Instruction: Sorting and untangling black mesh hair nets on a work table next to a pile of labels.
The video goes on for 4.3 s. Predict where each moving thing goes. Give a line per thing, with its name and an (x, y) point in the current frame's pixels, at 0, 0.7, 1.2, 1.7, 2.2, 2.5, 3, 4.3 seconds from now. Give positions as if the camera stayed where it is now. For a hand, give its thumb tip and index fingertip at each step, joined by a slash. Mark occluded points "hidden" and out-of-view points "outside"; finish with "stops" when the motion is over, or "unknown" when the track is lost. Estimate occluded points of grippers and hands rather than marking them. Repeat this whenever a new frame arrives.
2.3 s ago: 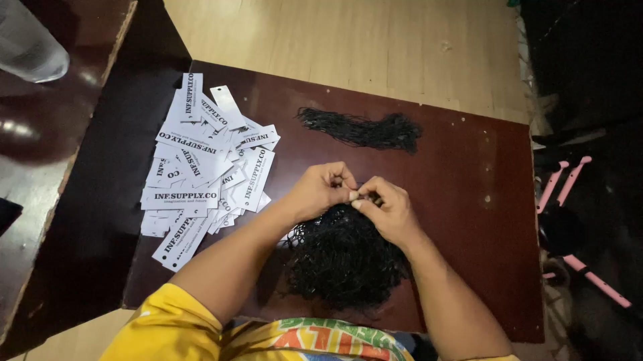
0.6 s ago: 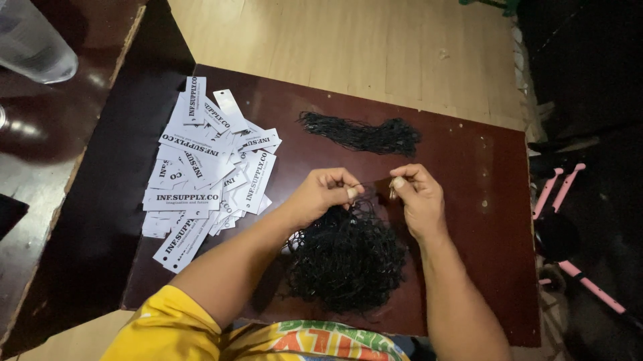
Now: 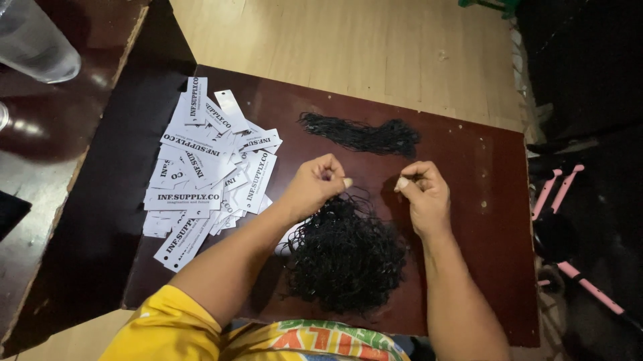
single black string: (375, 183) (372, 179) (362, 201) (375, 165) (357, 188) (360, 187) (350, 164) (368, 163)
left hand: (349, 184)/(342, 180) (344, 174)/(338, 177) (362, 195)/(361, 198) (330, 158)/(329, 162) (347, 177)/(354, 164) (332, 161)/(362, 150) (349, 183)/(370, 158) (327, 160)/(317, 164)
right hand: (401, 179)/(406, 172) (398, 184)/(395, 178) (361, 205)/(362, 211) (423, 169)/(417, 167) (367, 195)/(363, 189) (368, 193)/(367, 185) (364, 195)/(366, 195) (414, 171)/(413, 164)

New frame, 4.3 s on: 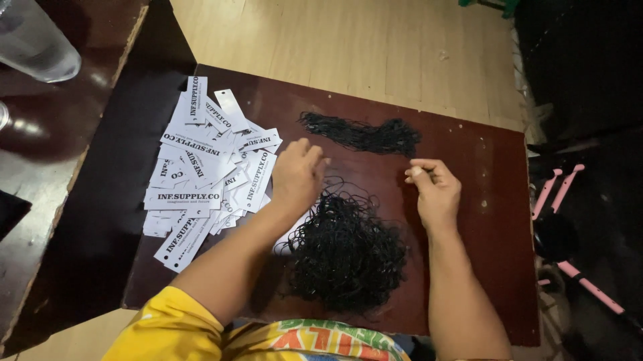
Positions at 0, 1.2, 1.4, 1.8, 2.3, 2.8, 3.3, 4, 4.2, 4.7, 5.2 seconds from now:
single black string: hidden hidden hidden hidden hidden hidden (368, 201) (382, 169) (381, 160) (375, 165) (368, 165)
left hand: (327, 161)/(317, 164) (327, 172)/(322, 151) (333, 170)/(320, 145) (340, 171)/(322, 143) (339, 180)/(336, 181) (356, 207)/(360, 183) (369, 217)/(376, 173) (343, 170)/(345, 171) (324, 154)/(326, 156) (336, 170)/(329, 169) (319, 156)/(319, 144)
right hand: (414, 171)/(413, 164) (402, 182)/(398, 172) (399, 179)/(400, 166) (395, 177)/(401, 159) (377, 203)/(373, 200) (376, 203)/(381, 203) (378, 193)/(371, 192) (427, 167)/(427, 162) (438, 165)/(439, 160) (417, 174)/(413, 165) (418, 175)/(414, 162)

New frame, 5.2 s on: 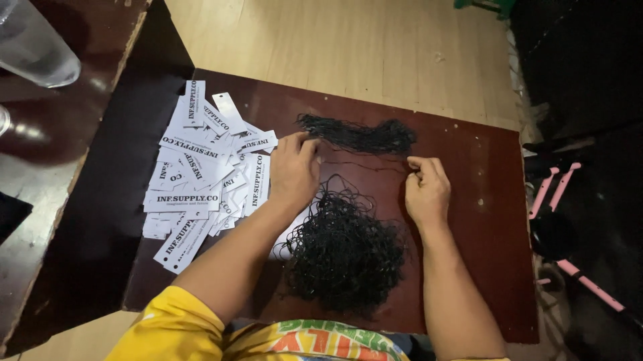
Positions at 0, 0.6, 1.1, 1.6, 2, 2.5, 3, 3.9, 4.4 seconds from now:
left hand: (316, 157)/(316, 146) (333, 179)/(325, 159) (334, 177)/(322, 152) (339, 177)/(325, 148) (339, 178)/(324, 147) (332, 173)/(334, 147) (335, 179)/(329, 180) (362, 203)/(366, 183) (358, 202)/(357, 200)
right hand: (414, 175)/(410, 162) (411, 180)/(402, 175) (406, 180)/(402, 171) (398, 178)/(402, 167) (398, 178)/(401, 167) (395, 177)/(397, 166) (359, 198)/(350, 190) (363, 198)/(361, 196) (379, 189)/(380, 182)

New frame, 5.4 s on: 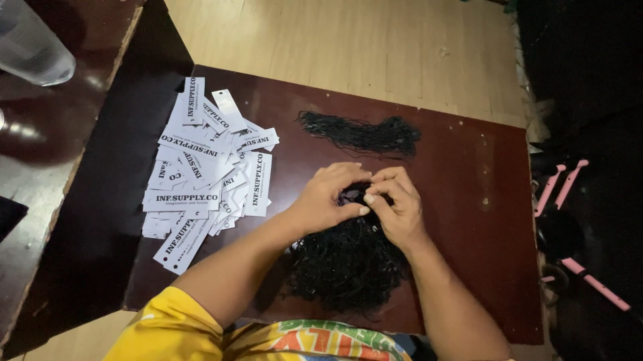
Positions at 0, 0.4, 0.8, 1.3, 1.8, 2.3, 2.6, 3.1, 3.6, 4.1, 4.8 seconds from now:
left hand: (370, 211)/(369, 175) (367, 206)/(365, 206) (369, 214)/(373, 196) (369, 210)/(367, 203) (366, 201)/(363, 203) (360, 196)/(357, 199) (359, 196)/(357, 198) (359, 197)/(356, 199) (356, 196)/(354, 198) (360, 200)/(358, 201) (361, 194)/(358, 195)
right hand: (368, 192)/(370, 192) (371, 190)/(371, 193) (366, 193)/(369, 194) (366, 193)/(368, 194) (364, 193)/(364, 196) (358, 188)/(359, 191) (360, 187)/(360, 190) (359, 188)/(359, 190) (358, 186)/(358, 191) (363, 191)/(364, 196) (379, 177)/(377, 184)

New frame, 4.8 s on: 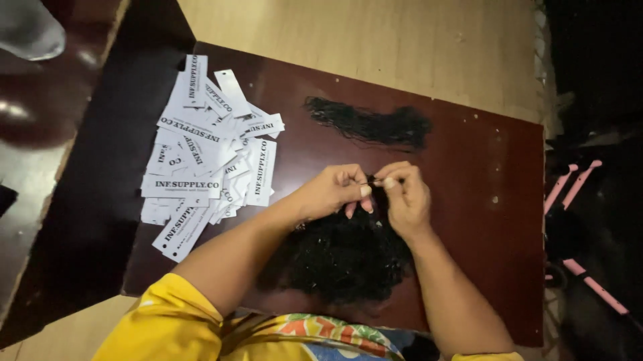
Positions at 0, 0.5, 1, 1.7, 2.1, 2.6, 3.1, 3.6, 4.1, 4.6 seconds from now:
single black string: (376, 183) (382, 152) (373, 150) (376, 151) (392, 153) (392, 153) hidden hidden hidden hidden
left hand: (370, 191)/(367, 192) (332, 143)/(328, 143) (320, 143)/(317, 142) (338, 161)/(333, 138) (360, 180)/(360, 163) (361, 183)/(358, 158) stops
right hand: (392, 175)/(388, 182) (437, 165)/(436, 159) (428, 171)/(423, 161) (418, 179)/(410, 165) (445, 169)/(441, 159) (430, 170)/(424, 161) (411, 170)/(409, 164) (412, 175)/(410, 169) stops

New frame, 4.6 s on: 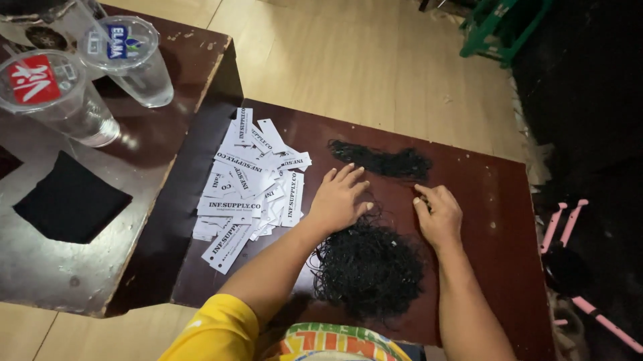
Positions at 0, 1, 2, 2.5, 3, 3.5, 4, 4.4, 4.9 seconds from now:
tangled pile of black strings: (368, 268) (368, 268) (368, 268) (371, 265) (372, 248) (373, 250) (363, 242) (356, 246) (363, 237)
left hand: (371, 206)/(367, 184) (361, 203)/(363, 182) (371, 174)/(366, 155) (392, 276)/(400, 231) (389, 235)/(386, 206) (374, 284)/(404, 220) (381, 231)/(388, 214) (385, 314)/(426, 264) (397, 225)/(406, 206)
right hand: (416, 200)/(416, 190) (429, 192)/(446, 174) (400, 187)/(402, 160) (409, 196)/(409, 183) (400, 192)/(399, 185) (402, 206)/(397, 198) (404, 200)/(399, 194) (410, 198)/(405, 190) (412, 199)/(407, 191)

